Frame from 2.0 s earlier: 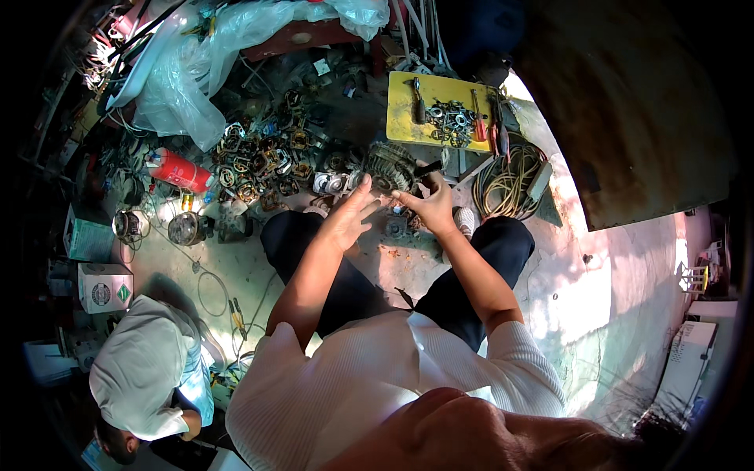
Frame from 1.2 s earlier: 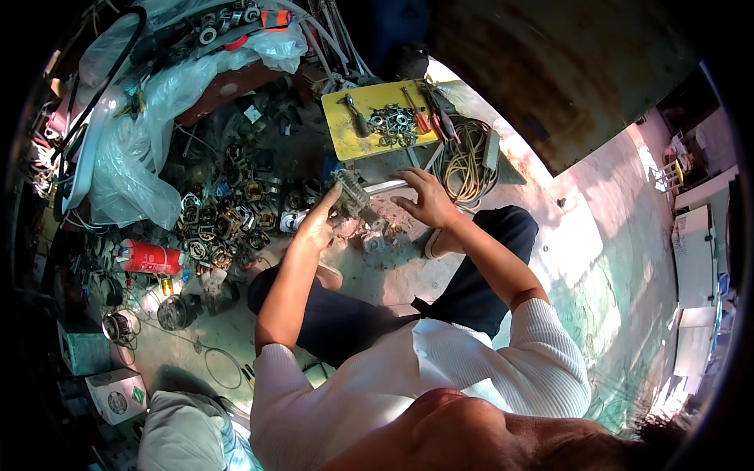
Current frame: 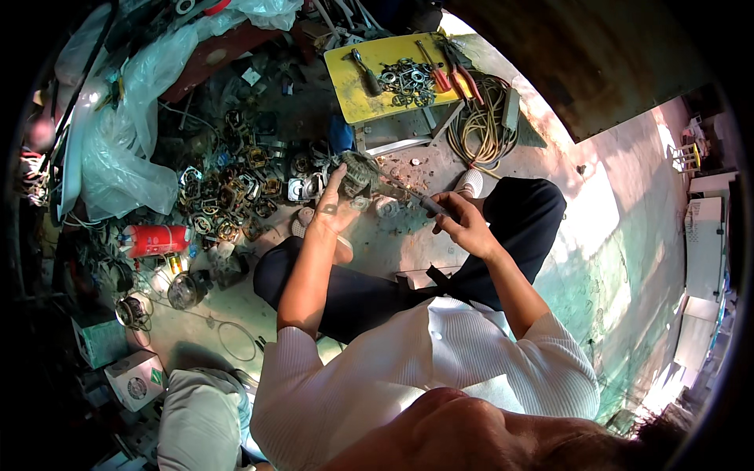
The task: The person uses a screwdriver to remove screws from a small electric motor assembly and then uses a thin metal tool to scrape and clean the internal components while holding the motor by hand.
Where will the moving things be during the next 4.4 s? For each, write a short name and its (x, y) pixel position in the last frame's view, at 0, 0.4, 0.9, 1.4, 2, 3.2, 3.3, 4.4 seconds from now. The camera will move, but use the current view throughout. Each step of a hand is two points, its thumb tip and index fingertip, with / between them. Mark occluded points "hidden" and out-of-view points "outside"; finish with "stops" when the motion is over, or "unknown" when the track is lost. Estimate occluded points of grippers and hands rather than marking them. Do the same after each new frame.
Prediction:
grey metal motor assembly with bracket: (358, 174) (358, 183) (366, 185) (369, 181) (371, 182) (378, 191) (377, 191) (365, 179)
long screwdriver with dark handle: (421, 199) (417, 216) (408, 213) (409, 205) (407, 194) (419, 207) (417, 206) (434, 213)
left hand: (340, 165)/(360, 165) (343, 168)/(362, 171) (351, 167)/(368, 170) (353, 161)/(369, 163) (353, 166)/(376, 170) (362, 169)/(384, 176) (361, 169)/(384, 176) (351, 165)/(360, 166)
right hand: (437, 218)/(430, 200) (428, 233)/(423, 204) (417, 229)/(408, 207) (420, 226)/(411, 205) (407, 214)/(405, 196) (426, 220)/(418, 204) (424, 220)/(417, 203) (435, 228)/(436, 212)

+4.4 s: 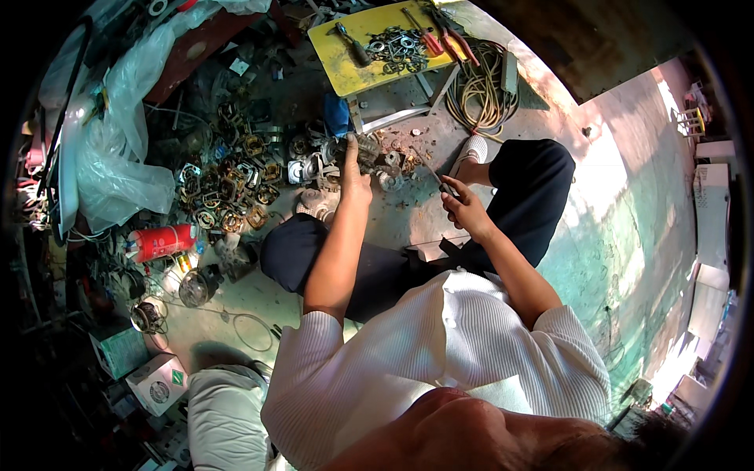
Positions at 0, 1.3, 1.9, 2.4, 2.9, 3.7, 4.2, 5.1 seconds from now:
grey metal motor assembly with bracket: (365, 151) (350, 143) (350, 147) (349, 145) (353, 133) (362, 144) (352, 152) (360, 154)
long screwdriver with dark handle: (438, 179) (433, 184) (427, 191) (427, 192) (418, 176) (412, 177) (400, 161) (406, 172)
left hand: (349, 137)/(359, 139) (325, 131)/(353, 137) (312, 133)/(347, 155) (310, 134)/(352, 152) (317, 130)/(363, 128) (338, 134)/(365, 143) (329, 141)/(357, 142) (336, 139)/(363, 146)
right hand: (442, 195)/(441, 179) (435, 203)/(435, 191) (430, 208)/(432, 193) (429, 210)/(431, 195) (430, 208)/(426, 184) (422, 194)/(415, 177) (403, 182)/(403, 165) (421, 192)/(414, 173)

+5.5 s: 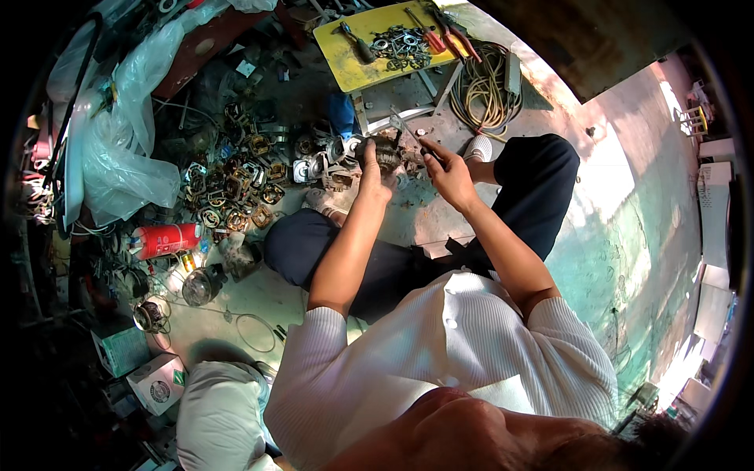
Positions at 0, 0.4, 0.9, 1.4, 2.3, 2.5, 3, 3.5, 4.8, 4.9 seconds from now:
grey metal motor assembly with bracket: (384, 152) (370, 151) (371, 145) (385, 164) (372, 152) (367, 153) (395, 165) (374, 159) (375, 150) (372, 150)
long screwdriver with dark handle: (419, 141) (418, 172) (419, 166) (418, 145) (425, 178) (413, 174) (427, 156) (426, 182) (426, 181) (418, 180)
left hand: (369, 140)/(388, 148) (346, 139)/(375, 148) (345, 133)/(380, 143) (360, 148)/(394, 148) (347, 142)/(375, 151) (344, 144)/(368, 152) (380, 153)/(395, 159) (350, 150)/(379, 156) (365, 142)/(366, 144) (362, 143)/(363, 147)
right hand: (425, 158)/(422, 142) (426, 183)/(418, 170) (430, 184)/(422, 166) (426, 156)/(421, 143) (433, 188)/(425, 176) (424, 193)/(420, 172) (435, 168)/(429, 156) (434, 196)/(427, 182) (430, 185)/(424, 169) (429, 197)/(426, 184)

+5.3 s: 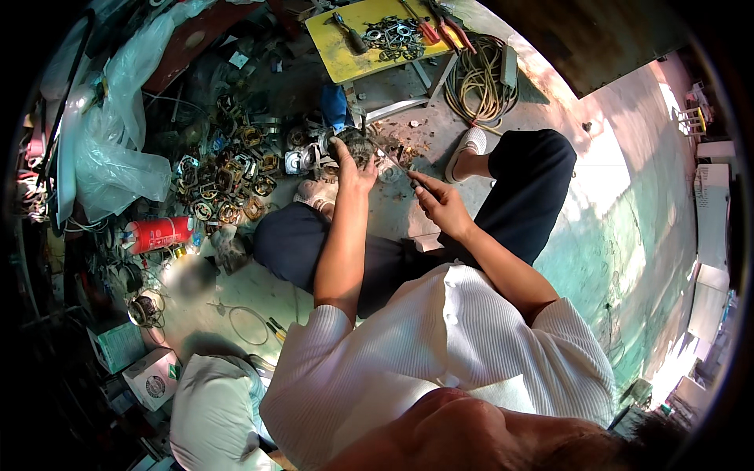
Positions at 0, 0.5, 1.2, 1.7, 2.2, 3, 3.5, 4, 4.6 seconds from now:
grey metal motor assembly with bracket: (355, 146) (357, 148) (358, 151) (362, 149) (363, 148) (352, 144) (360, 148) (386, 161) (371, 160)
long screwdriver with dark handle: (408, 174) (400, 175) (399, 171) (399, 170) (394, 169) (414, 176) (394, 173) (388, 149) (423, 181)
left hand: (331, 138)/(355, 149) (332, 138)/(356, 153) (330, 137)/(360, 146) (335, 138)/(364, 144) (335, 138)/(370, 140) (324, 143)/(360, 138) (332, 140)/(367, 139) (365, 143)/(389, 148) (380, 147)/(366, 160)
right hand: (415, 189)/(407, 172) (413, 193)/(406, 172) (412, 189)/(403, 170) (414, 191)/(405, 171) (409, 189)/(397, 170) (420, 194)/(414, 175) (405, 188)/(396, 168) (393, 159)/(388, 147) (433, 195)/(429, 181)

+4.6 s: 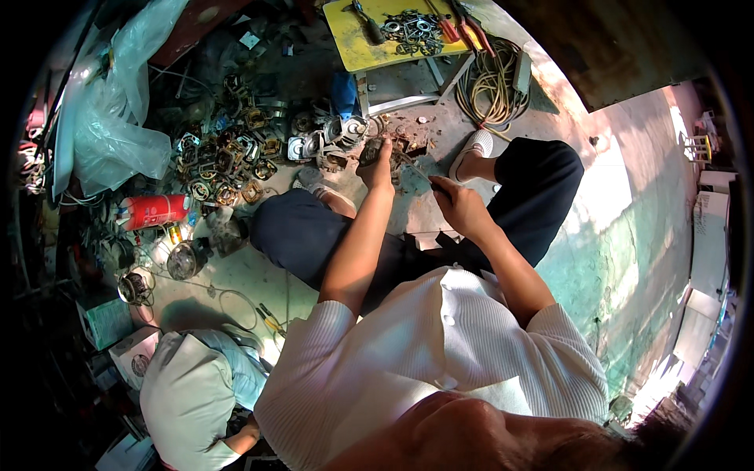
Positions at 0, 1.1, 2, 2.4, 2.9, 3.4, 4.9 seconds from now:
grey metal motor assembly with bracket: (377, 152) (393, 190) (391, 167) (388, 169) (390, 172) (390, 161) (387, 160)
long screwdriver with dark handle: (429, 179) (432, 191) (406, 164) (394, 157) (397, 164) (419, 155) (409, 143)
left hand: (387, 140)/(372, 151) (407, 198)/(382, 180) (398, 166)/(366, 164) (384, 170)/(381, 178) (383, 177)/(373, 157) (402, 174)/(378, 144) (395, 174)/(378, 149)
right hand: (438, 195)/(435, 179) (434, 197)/(435, 186) (397, 172)/(409, 169) (388, 174)/(406, 163) (394, 163)/(399, 174) (424, 160)/(424, 154) (413, 146)/(410, 147)

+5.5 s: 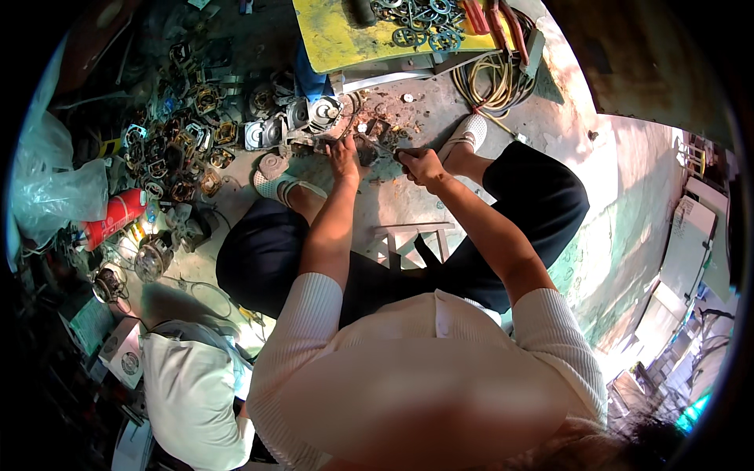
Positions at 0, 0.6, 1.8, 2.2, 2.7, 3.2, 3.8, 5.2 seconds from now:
grey metal motor assembly with bracket: (359, 150) (374, 150) (364, 147) (367, 149) (369, 150) (377, 154) stops
long screwdriver with dark handle: (394, 152) (409, 147) (393, 136) (390, 136) (390, 155) (411, 151) (405, 138) (411, 145)
left hand: (370, 165)/(349, 136) (385, 166)/(363, 138) (369, 157)/(361, 135) (367, 155)/(363, 138) (377, 163)/(360, 137) (387, 170)/(368, 141) (380, 163)/(367, 140) (390, 169)/(367, 141)
right hand: (401, 155)/(399, 159) (418, 156)/(412, 148) (408, 140)/(412, 143) (399, 138)/(401, 141) (400, 166)/(397, 160) (418, 159)/(413, 156) (410, 142)/(418, 148) (417, 157)/(413, 148)

